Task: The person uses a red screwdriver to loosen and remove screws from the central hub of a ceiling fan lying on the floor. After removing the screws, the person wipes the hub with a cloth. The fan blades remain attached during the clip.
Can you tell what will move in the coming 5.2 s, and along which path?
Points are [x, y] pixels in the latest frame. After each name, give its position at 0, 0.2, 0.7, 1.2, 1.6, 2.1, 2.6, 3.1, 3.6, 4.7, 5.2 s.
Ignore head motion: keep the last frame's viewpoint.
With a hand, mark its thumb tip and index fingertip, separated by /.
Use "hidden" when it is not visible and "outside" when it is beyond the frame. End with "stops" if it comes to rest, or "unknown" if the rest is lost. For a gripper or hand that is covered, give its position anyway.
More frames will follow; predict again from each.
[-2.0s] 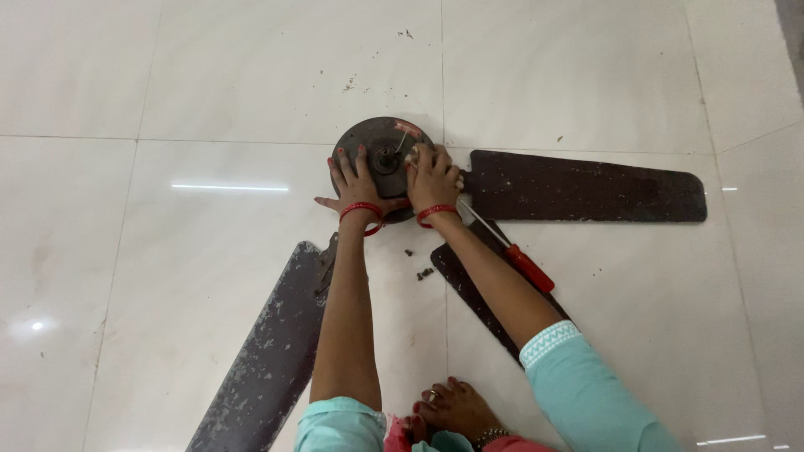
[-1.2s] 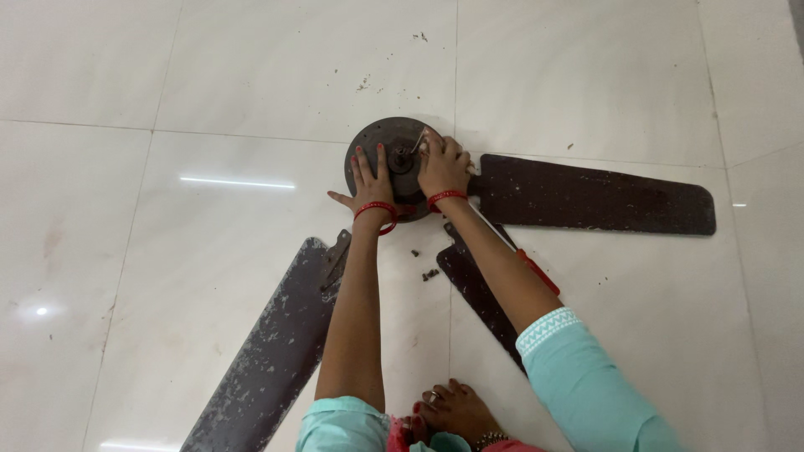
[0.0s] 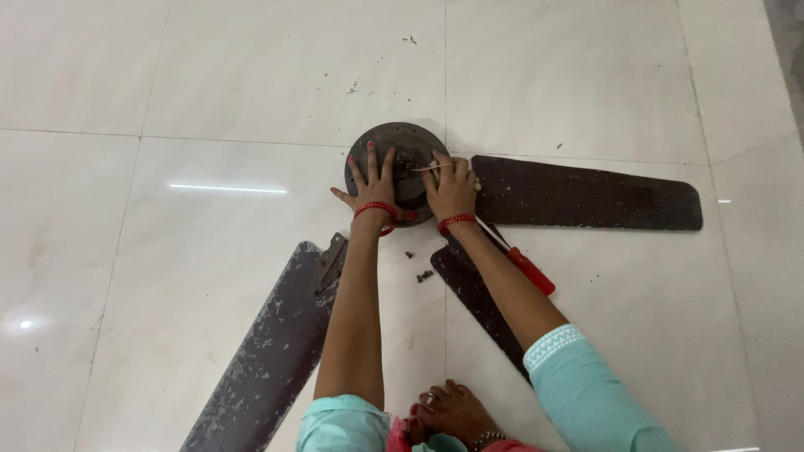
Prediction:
beige and brown striped cloth: [456, 176] [454, 188] [432, 148] [425, 150] [436, 191] [428, 141] [441, 180] [444, 168] [443, 176] [442, 160] [442, 187]
left hand: [416, 219]/[392, 149] [384, 207]/[397, 147] [392, 207]/[379, 149] [396, 209]/[376, 149] [387, 201]/[369, 151] [404, 217]/[372, 152] [410, 221]/[375, 152] [422, 216]/[369, 159] [411, 223]/[374, 155] [421, 214]/[360, 163] [423, 227]/[370, 168]
right hand: [425, 176]/[437, 153] [425, 187]/[442, 162] [411, 139]/[403, 132] [410, 139]/[405, 131] [425, 205]/[420, 175] [420, 146]/[410, 122] [427, 183]/[431, 156] [423, 168]/[421, 143] [418, 175]/[422, 146] [422, 159]/[421, 135] [426, 190]/[427, 161]

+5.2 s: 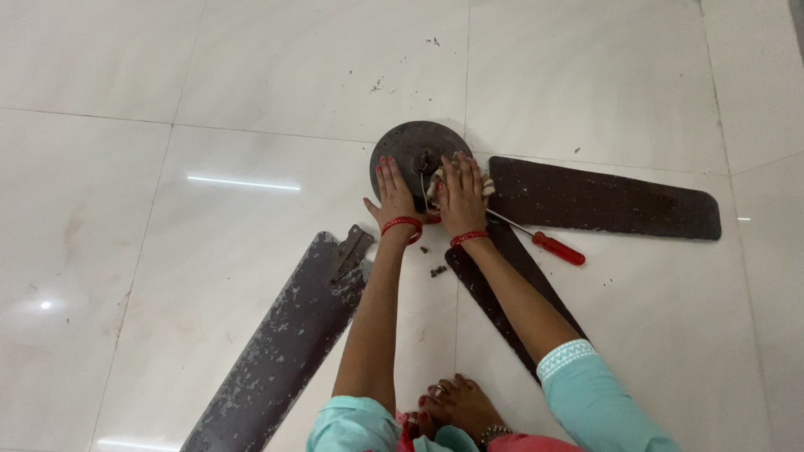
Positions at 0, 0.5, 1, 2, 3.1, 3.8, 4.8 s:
beige and brown striped cloth: [460, 185] [459, 160] [462, 172] [453, 191] [396, 142] [444, 182] [424, 125]
left hand: [439, 222]/[390, 164] [427, 219]/[388, 155] [439, 216]/[392, 161] [409, 217]/[384, 144] [406, 202]/[359, 153] [417, 214]/[376, 151] [429, 218]/[382, 146]
right hand: [443, 186]/[446, 158] [441, 161]/[443, 136] [443, 175]/[446, 148] [447, 202]/[437, 176] [378, 182]/[372, 153] [446, 204]/[432, 191] [425, 135]/[420, 131]

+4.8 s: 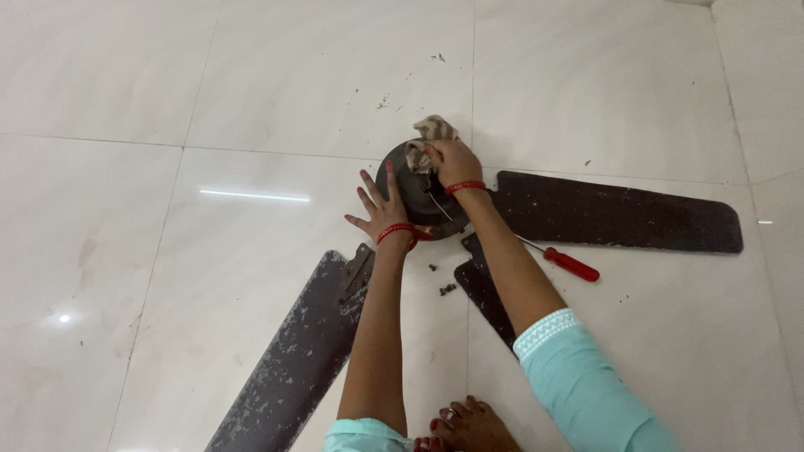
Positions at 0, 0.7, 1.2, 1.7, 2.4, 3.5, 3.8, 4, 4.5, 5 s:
beige and brown striped cloth: [430, 143] [466, 217] [467, 204] [475, 171] [473, 162] [416, 172] [422, 176] [428, 187] [455, 206] [457, 165]
left hand: [436, 236]/[388, 165] [416, 228]/[391, 163] [417, 231]/[393, 169] [433, 235]/[394, 166] [420, 226]/[392, 164] [414, 226]/[363, 179] [413, 222]/[364, 180] [400, 224]/[366, 182] [417, 232]/[388, 175] [405, 232]/[388, 171]
right hand: [430, 153]/[426, 148] [449, 238]/[449, 222] [475, 220]/[468, 209] [473, 192]/[471, 182] [462, 177]/[457, 167] [389, 160]/[394, 153] [384, 179]/[384, 168] [391, 202]/[391, 202] [452, 192]/[444, 192] [408, 141]/[401, 136]

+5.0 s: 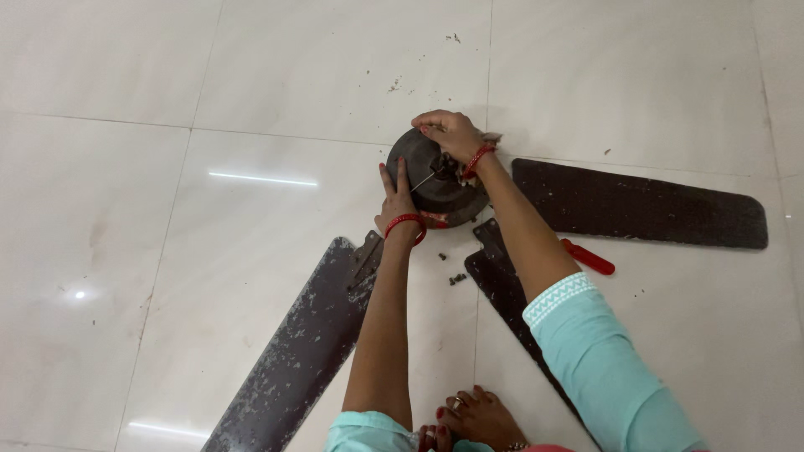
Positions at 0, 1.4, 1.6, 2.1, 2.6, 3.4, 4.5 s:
beige and brown striped cloth: [471, 153] [413, 147] [429, 137] [466, 152] [452, 172] [474, 189] [479, 195]
left hand: [416, 220]/[399, 158] [427, 222]/[399, 164] [408, 220]/[393, 164] [441, 228]/[395, 173] [415, 205]/[389, 172] [434, 226]/[397, 171] [400, 212]/[396, 166]
right hand: [421, 127]/[413, 122] [414, 125]/[405, 137] [433, 128]/[427, 128] [458, 188]/[464, 157] [416, 208]/[407, 181] [469, 207]/[452, 210] [489, 194]/[476, 194]

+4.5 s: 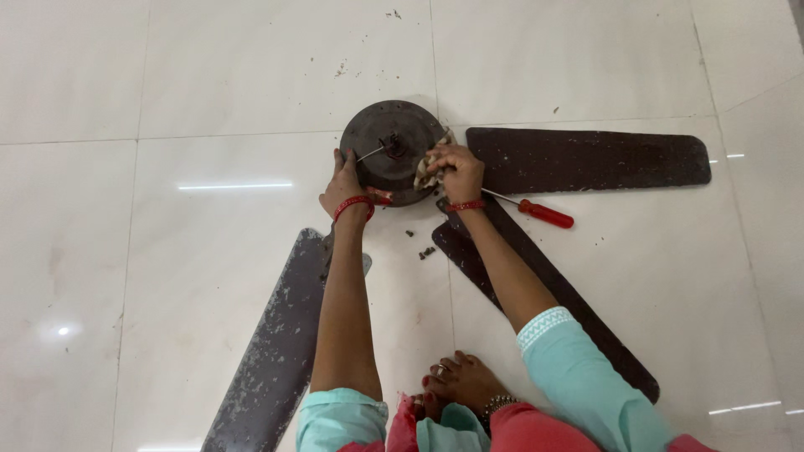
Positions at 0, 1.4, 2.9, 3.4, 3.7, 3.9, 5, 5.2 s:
beige and brown striped cloth: [435, 166] [435, 141] [411, 125] [388, 110] [416, 133] [417, 156] [366, 114] [369, 120]
left hand: [360, 193]/[348, 148] [407, 202]/[351, 139] [407, 205]/[370, 137] [396, 203]/[364, 133] [397, 202]/[341, 144] [399, 196]/[336, 146] [406, 196]/[328, 151] [403, 203]/[331, 153]
right hand: [445, 163]/[431, 166] [447, 136]/[444, 135] [418, 144]/[416, 114] [401, 129]/[386, 104] [401, 162]/[413, 132] [403, 189]/[401, 162] [337, 139]/[348, 110] [342, 151]/[339, 133]

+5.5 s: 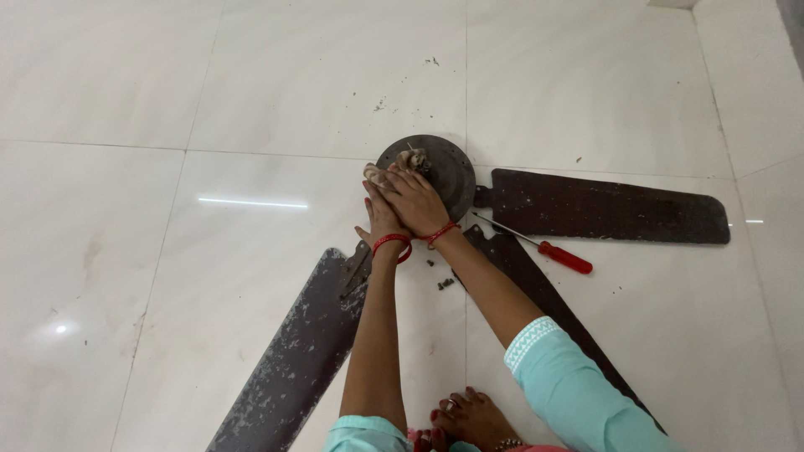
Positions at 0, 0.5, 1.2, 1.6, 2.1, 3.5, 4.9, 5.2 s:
beige and brown striped cloth: [396, 168] [405, 190] [442, 148] [421, 141] [454, 175] [476, 220] [527, 222] [556, 229]
left hand: [422, 233]/[365, 182] [421, 234]/[370, 181] [428, 233]/[369, 180] [427, 235]/[374, 176] [425, 234]/[373, 178] [457, 235]/[429, 199] [425, 302]/[433, 271] [421, 302]/[424, 274]
right hand: [387, 200]/[381, 183] [414, 223]/[402, 207] [439, 162]/[438, 147] [420, 152]/[415, 140] [427, 203]/[442, 174] [478, 240]/[473, 227] [511, 246]/[521, 217] [547, 229]/[577, 211]

